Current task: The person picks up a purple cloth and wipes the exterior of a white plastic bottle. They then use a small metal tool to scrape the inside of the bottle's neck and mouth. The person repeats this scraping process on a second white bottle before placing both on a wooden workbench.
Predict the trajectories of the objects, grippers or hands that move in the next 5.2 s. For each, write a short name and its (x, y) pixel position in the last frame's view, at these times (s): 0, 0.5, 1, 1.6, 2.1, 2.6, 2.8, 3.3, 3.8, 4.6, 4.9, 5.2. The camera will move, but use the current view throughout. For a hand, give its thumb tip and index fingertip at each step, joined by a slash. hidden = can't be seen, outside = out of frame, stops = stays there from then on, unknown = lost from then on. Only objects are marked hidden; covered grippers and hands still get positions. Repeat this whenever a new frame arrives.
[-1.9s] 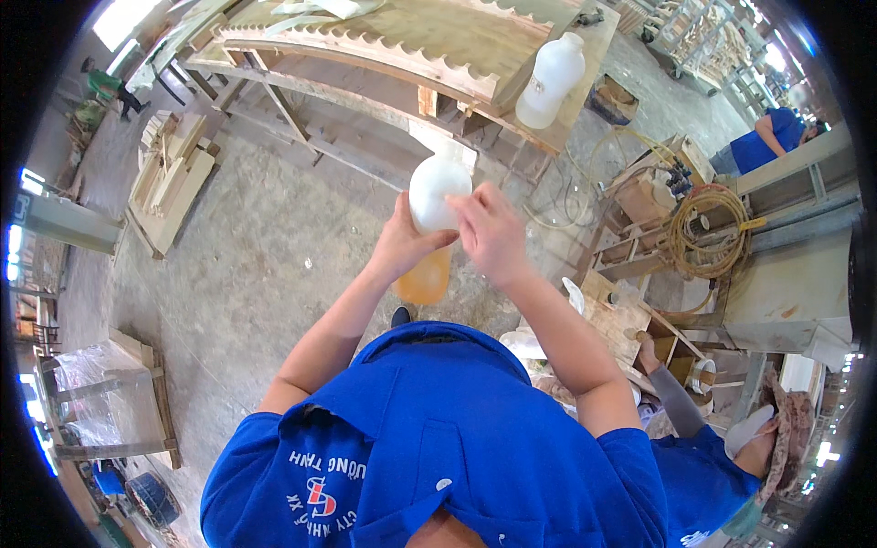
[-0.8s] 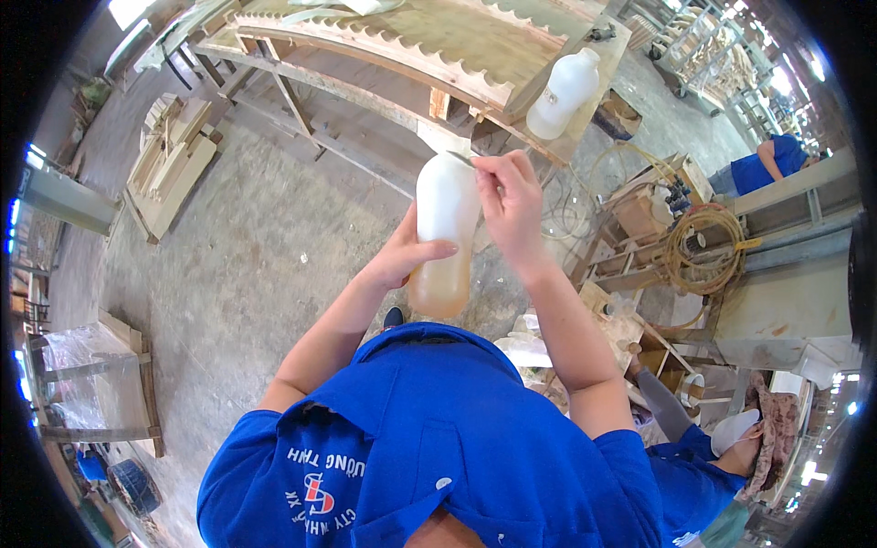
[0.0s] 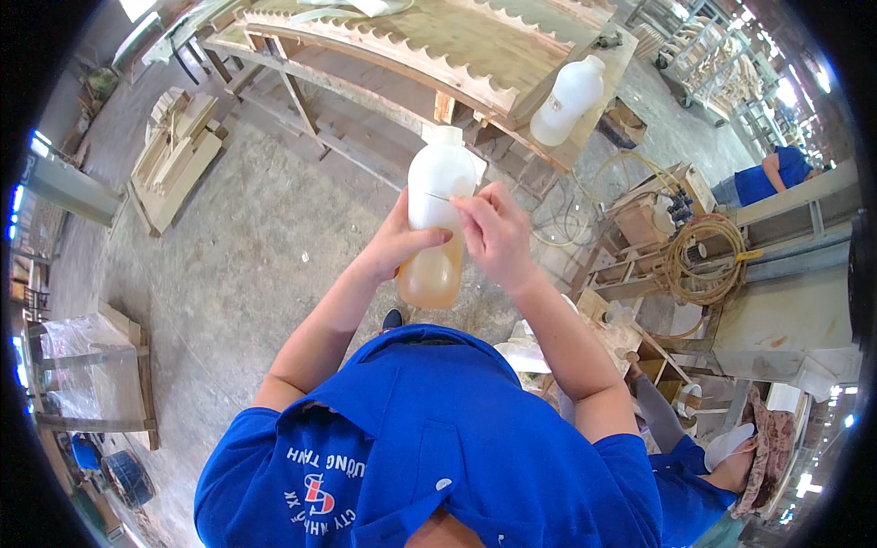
white plastic bottle with amber liquid: (438, 221) (445, 214) (446, 212) (446, 211) (442, 210) (441, 227) (450, 232) (454, 209) (468, 27) (486, 25) stops
small metal scraper blade: (443, 199) (463, 165) (461, 170) (461, 167) (451, 203) (555, 193) (484, 211) (476, 198) (548, 82) outside stops
left hand: (449, 234)/(435, 182) (457, 234)/(435, 179) (462, 231)/(433, 174) (462, 233)/(432, 174) (461, 229)/(432, 168) (456, 261)/(426, 186) (464, 262)/(426, 191) (474, 230)/(431, 170) (499, 44)/(433, 3) (499, 41)/(472, 13) (496, 44)/(468, 20) (497, 45)/(469, 22)
right hand: (470, 204)/(464, 192) (478, 192)/(473, 180) (477, 194)/(470, 183) (475, 198)/(468, 183) (477, 206)/(465, 194) (553, 206)/(556, 200) (515, 222)/(512, 212) (495, 213)/(492, 204) (556, 95)/(555, 85) (491, 5)/outside stops

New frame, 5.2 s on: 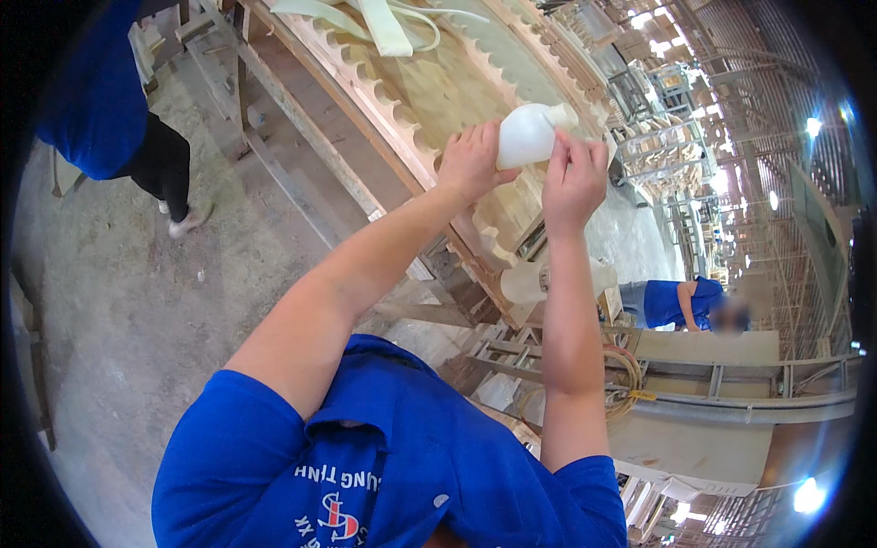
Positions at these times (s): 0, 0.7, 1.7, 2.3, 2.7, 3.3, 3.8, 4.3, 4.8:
white plastic bottle with amber liquid: (521, 140) (519, 136) (516, 136) (517, 138) (516, 139) (513, 138) (502, 135) stops
small metal scraper blade: (551, 123) (533, 130) (547, 121) (551, 124) (576, 153) (577, 164) (572, 149) (569, 124) (562, 126)
left hand: (514, 171)/(498, 125) (512, 170)/(495, 124) (507, 170)/(497, 122) (511, 171)/(494, 125) (509, 170)/(496, 118) (506, 168)/(494, 121) (501, 164)/(491, 112) (501, 167)/(488, 117) (503, 169)/(479, 124)
right hand: (548, 146)/(547, 135) (531, 148)/(530, 139) (550, 144)/(551, 136) (552, 144)/(555, 137) (570, 161)/(576, 155) (572, 188)/(585, 155) (568, 142)/(567, 136) (567, 124)/(566, 123) (560, 129)/(563, 128)

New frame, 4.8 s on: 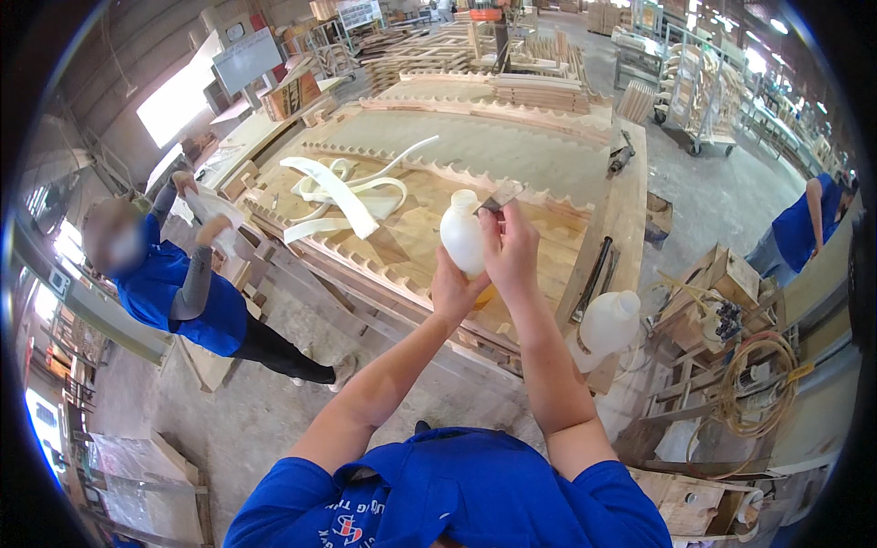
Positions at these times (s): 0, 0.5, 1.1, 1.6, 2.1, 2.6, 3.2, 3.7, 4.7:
empty white plastic bottle with label: (604, 329) (604, 329) (604, 329) (604, 329) (614, 309) (357, 259) (423, 215) (416, 212) (416, 212)
small metal scraper blade: (488, 207) (488, 206) (511, 202) (520, 270) (591, 310) (632, 334) (531, 259) (480, 231) (490, 187)
left hand: (495, 268)/(457, 244) (497, 270)/(459, 247) (486, 269)/(458, 229) (514, 342)/(511, 294) (615, 339)/(599, 284) (385, 266)/(351, 239) (446, 249)/(401, 220) (500, 251)/(462, 215) (513, 264)/(475, 239)
right hand: (488, 211)/(491, 206) (488, 213)/(493, 210) (502, 206)/(509, 206) (517, 278)/(522, 265) (694, 365)/(681, 371) (628, 334)/(622, 320) (537, 275)/(530, 255) (499, 229)/(483, 222) (501, 193)/(495, 182)

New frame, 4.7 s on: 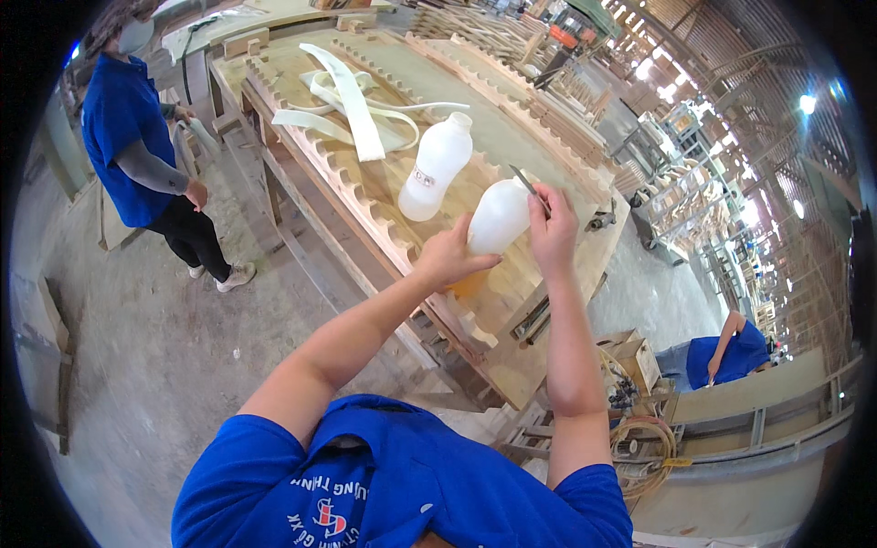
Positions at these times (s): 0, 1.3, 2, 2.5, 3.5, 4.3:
small metal scraper blade: (528, 186) (515, 192) (494, 213) (513, 199) (513, 207) (509, 206)
right hand: (534, 197)/(534, 185) (520, 213)/(518, 207) (512, 225)/(510, 219) (523, 221)/(522, 216) (525, 218)/(524, 214) (518, 225)/(522, 220)

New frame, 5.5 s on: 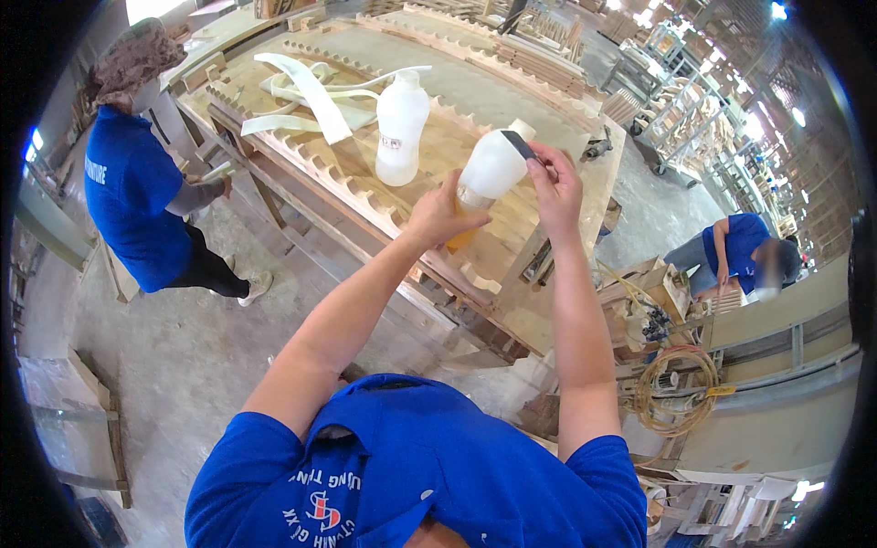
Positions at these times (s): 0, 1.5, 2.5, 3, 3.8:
white plastic bottle with amber liquid: (486, 178) (465, 180) (441, 186) (444, 183) (454, 181)
small metal scraper blade: (519, 145) (539, 158) (488, 167) (492, 160) (493, 160)
left hand: (487, 219)/(463, 175) (477, 212)/(451, 163) (460, 214)/(440, 167) (466, 208)/(428, 153) (472, 207)/(418, 140)
right hand: (532, 160)/(529, 147) (537, 179)/(541, 165) (499, 184)/(500, 168) (503, 178)/(500, 162) (505, 178)/(505, 169)

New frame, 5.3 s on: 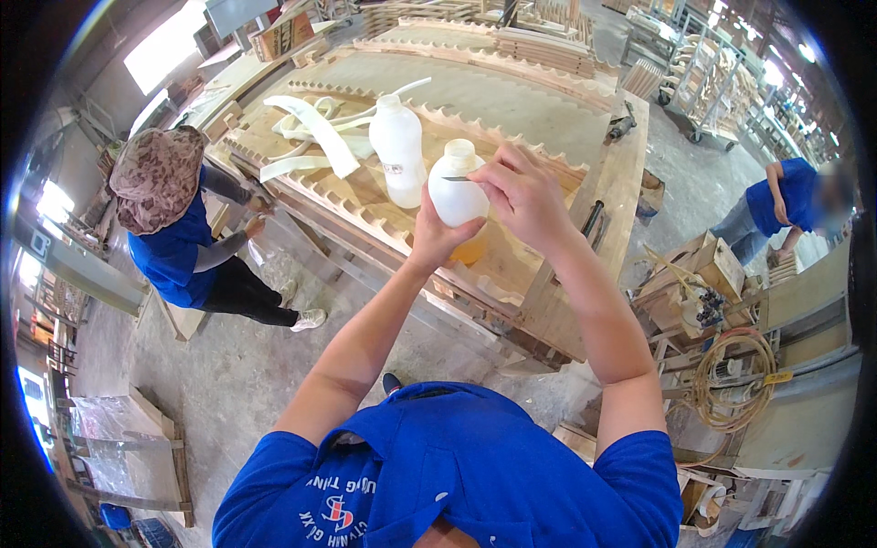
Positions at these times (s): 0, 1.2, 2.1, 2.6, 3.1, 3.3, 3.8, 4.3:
white plastic bottle with amber liquid: (460, 196) (461, 198) (470, 202) (493, 211) (481, 210) (495, 205) outside outside
empty white plastic bottle with label: (397, 151) (397, 151) (397, 151) (397, 151) (406, 148) (412, 152) (454, 433) outside
small metal scraper blade: (458, 178) (455, 176) (517, 215) (531, 223) hidden hidden hidden hidden
left hand: (483, 219)/(446, 173) (485, 220)/(449, 177) (486, 226)/(457, 181) (416, 208)/(395, 182) (421, 188)/(396, 154) (430, 177)/(407, 150) (554, 354)/(572, 312) outside
right hand: (486, 184)/(482, 181) (483, 186)/(477, 181) (529, 220)/(527, 215) (533, 226)/(534, 215) (449, 251)/(493, 206) (459, 236)/(508, 196) (510, 546)/outside outside

